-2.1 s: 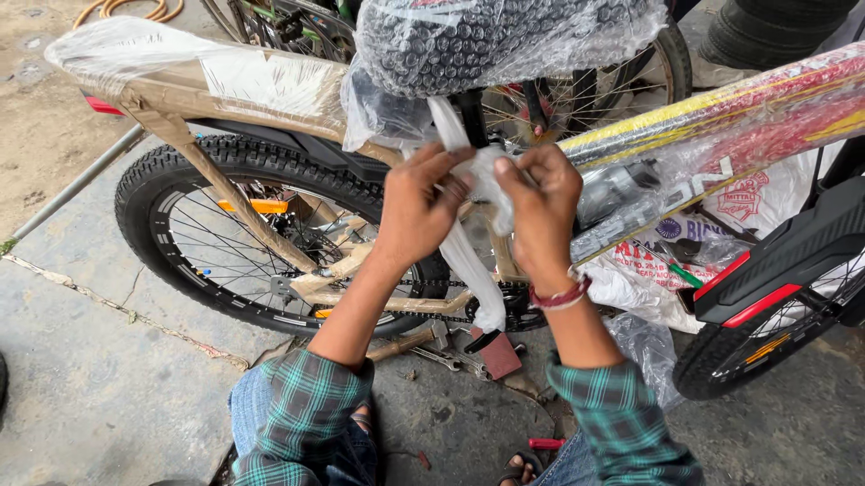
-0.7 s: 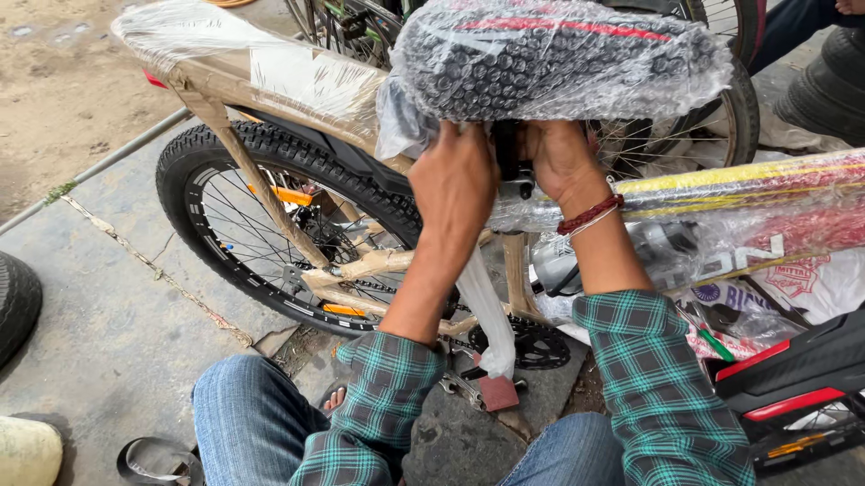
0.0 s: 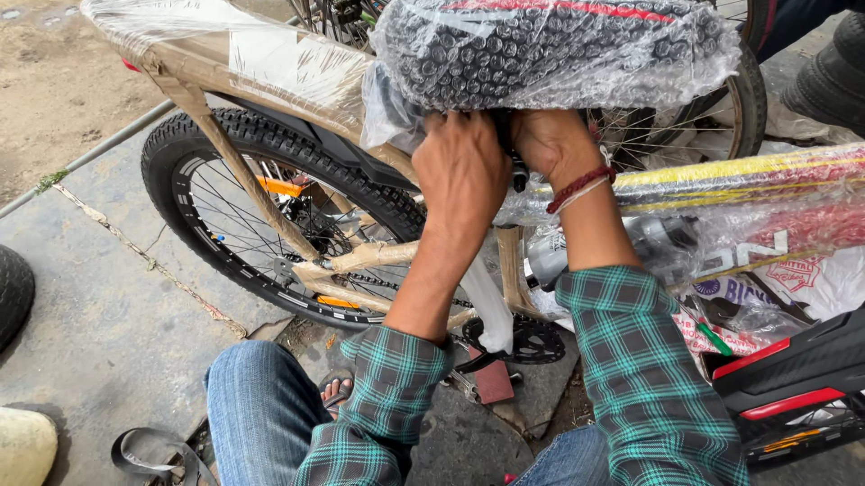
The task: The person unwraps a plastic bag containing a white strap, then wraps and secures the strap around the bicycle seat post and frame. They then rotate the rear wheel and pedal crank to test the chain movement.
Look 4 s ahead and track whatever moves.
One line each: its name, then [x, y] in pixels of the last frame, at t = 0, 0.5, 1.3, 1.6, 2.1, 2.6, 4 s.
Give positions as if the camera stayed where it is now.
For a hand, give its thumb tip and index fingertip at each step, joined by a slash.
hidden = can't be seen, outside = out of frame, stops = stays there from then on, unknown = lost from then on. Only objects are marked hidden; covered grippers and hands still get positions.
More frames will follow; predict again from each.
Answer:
white plastic strap: [480, 281] [469, 252] [473, 196] [429, 176] [424, 154] [429, 157] [517, 112]
left hand: [486, 141]/[477, 128] [459, 171]/[429, 162] [462, 199]/[444, 165] [422, 194]/[393, 154] [429, 200]/[424, 172] [438, 206]/[424, 172] [431, 148]/[426, 146]
right hand: [516, 86]/[511, 80] [539, 120]/[540, 127] [525, 143]/[533, 133] [531, 109]/[538, 110] [519, 103]/[518, 103] [512, 106]/[520, 115] [589, 74]/[596, 59]

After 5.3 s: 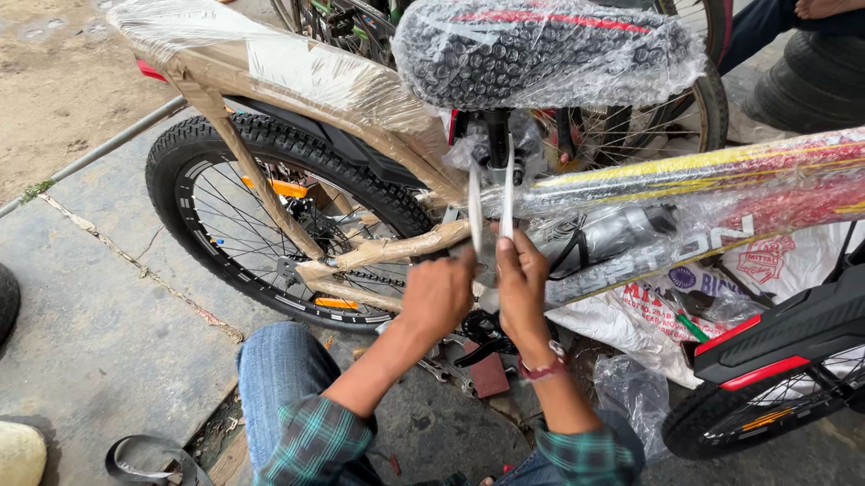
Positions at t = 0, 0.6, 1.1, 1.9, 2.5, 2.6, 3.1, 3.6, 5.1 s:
white plastic strap: [506, 203] [510, 198] [507, 209] [510, 234] [461, 231] [459, 227] [469, 235] [494, 218] [508, 222]
left hand: [467, 272]/[471, 264] [453, 289]/[448, 278] [461, 292]/[458, 287] [532, 329]/[527, 313] [465, 325]/[446, 334] [458, 326]/[440, 334] [455, 344]/[456, 327] [504, 318]/[501, 301] [506, 248]/[512, 246]
right hand: [502, 237]/[491, 227] [513, 237]/[499, 227] [493, 246]/[490, 220] [489, 254]/[489, 228] [515, 230]/[514, 211] [542, 233]/[539, 217] [507, 243]/[505, 227] [499, 243]/[503, 234] [499, 255]/[499, 250]

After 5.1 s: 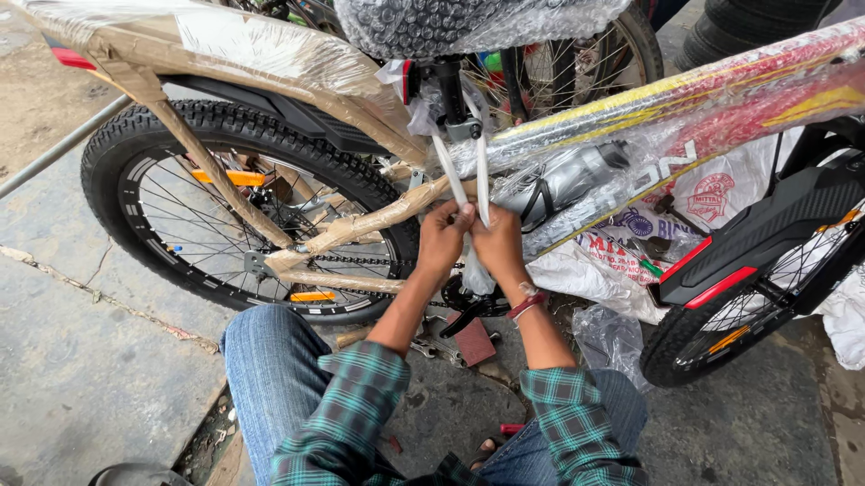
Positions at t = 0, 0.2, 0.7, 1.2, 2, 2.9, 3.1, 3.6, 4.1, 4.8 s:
white plastic strap: [470, 182] [483, 174] [485, 175] [485, 179] [497, 171] [474, 174] [474, 177] [489, 183] [464, 176] [470, 179]
left hand: [471, 206]/[477, 205] [452, 200]/[450, 203] [470, 175]/[480, 168] [460, 161]/[482, 160] [496, 195]/[505, 200] [466, 209]/[459, 209] [474, 205]/[463, 203] [463, 192]/[448, 191] [459, 194]/[453, 203] [467, 200]/[467, 191]
right hand: [466, 215]/[465, 211] [470, 219]/[482, 204] [485, 210]/[503, 183] [487, 208]/[515, 174] [489, 219]/[490, 230] [459, 218]/[459, 209] [468, 215]/[463, 204] [487, 227]/[468, 230] [471, 243]/[477, 224] [507, 200]/[494, 204]

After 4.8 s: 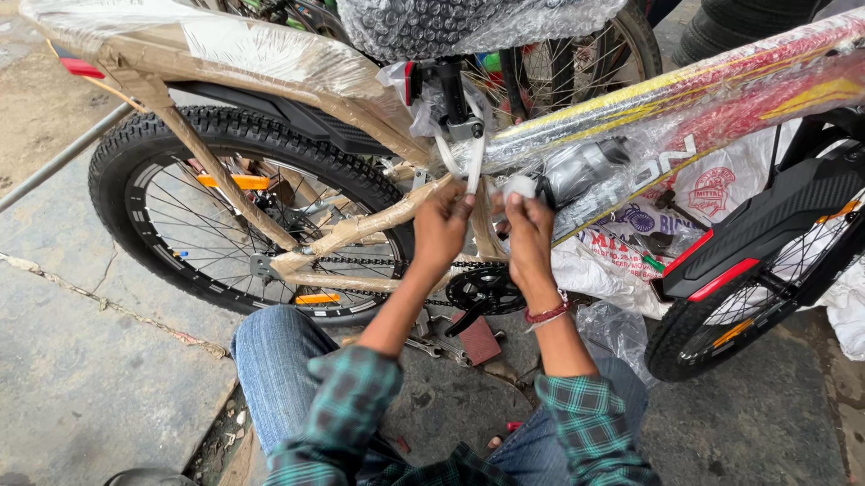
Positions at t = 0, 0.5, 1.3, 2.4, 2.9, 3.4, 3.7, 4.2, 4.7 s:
white plastic strap: [476, 175] [488, 168] [489, 171] hidden hidden [490, 180] [504, 186] [507, 199] [509, 196]
left hand: [473, 196]/[473, 188] [490, 195]/[485, 184] [491, 202]/[489, 195] unknown
right hand: [512, 195]/[500, 200] [520, 170]/[510, 178] [499, 206]/[503, 196] unknown

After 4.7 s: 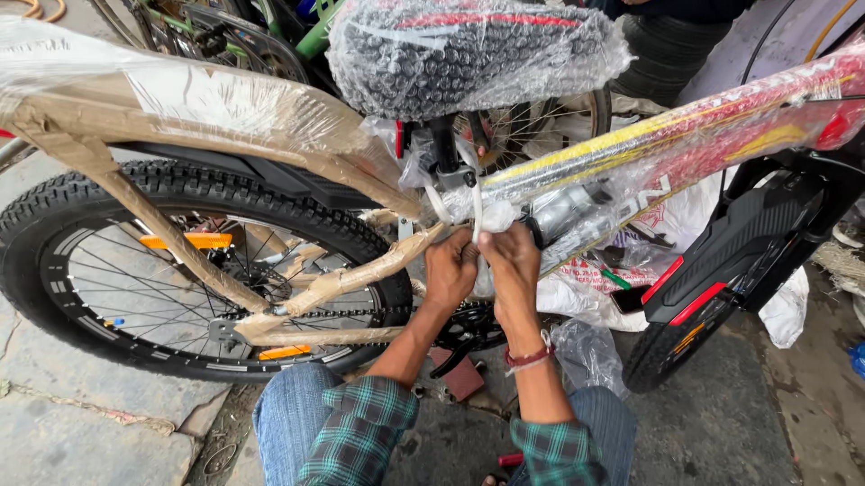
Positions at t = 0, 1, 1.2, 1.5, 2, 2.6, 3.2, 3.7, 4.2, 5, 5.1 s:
white plastic strap: [481, 219] [473, 193] [471, 188] [481, 193] [478, 192] [478, 190] [475, 187] [468, 191] stops
left hand: [479, 245]/[474, 247] [472, 260]/[465, 244] [469, 254]/[467, 246] [469, 255]/[469, 246] [474, 252]/[468, 254] [467, 260]/[464, 253] [494, 259]/[488, 255] [485, 263]/[478, 261] [485, 263]/[489, 253] [485, 281]/[501, 262] [485, 281]/[509, 256]
right hand: [491, 237]/[501, 227] [480, 160]/[498, 173] [478, 155]/[495, 166] [487, 155]/[501, 166] [489, 136]/[486, 150] [496, 136]/[491, 141] [484, 138]/[482, 142] [477, 132]/[472, 140] [477, 133]/[475, 143] [473, 125]/[471, 131] [473, 124]/[470, 131]

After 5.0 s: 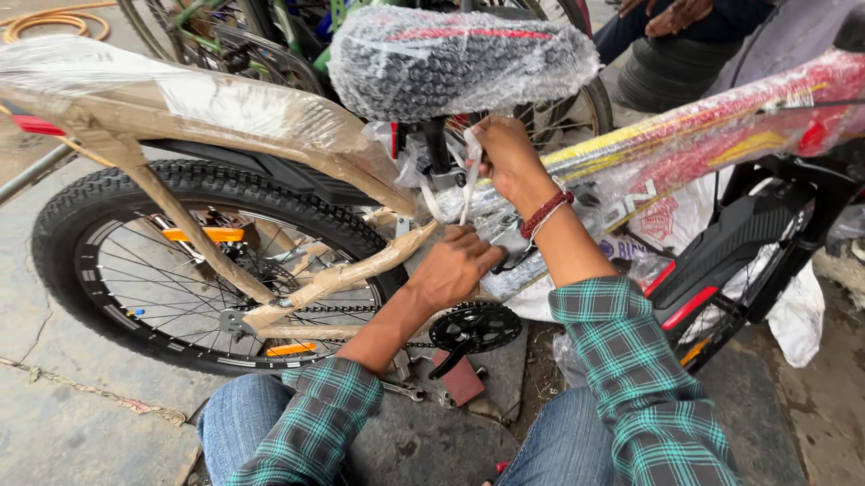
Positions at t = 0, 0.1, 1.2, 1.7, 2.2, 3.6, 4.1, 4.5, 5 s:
white plastic strap: [468, 193] [469, 191] [471, 187] [469, 187] [479, 203] [474, 180] [477, 190] [463, 199] [459, 213]
left hand: [482, 272]/[497, 254] [481, 272]/[504, 248] [468, 242]/[469, 235] [467, 249]/[472, 234] [464, 221]/[465, 215] [475, 203]/[464, 202] [464, 223]/[468, 199] [458, 224]/[450, 190] [458, 231]/[458, 194]
right hand: [475, 127]/[472, 133] [475, 126]/[472, 132] [474, 128]/[474, 135] [474, 128]/[474, 132] [507, 178]/[500, 174] [468, 238]/[468, 222] [493, 226]/[487, 203] [486, 208]/[471, 198] [492, 212]/[479, 206]

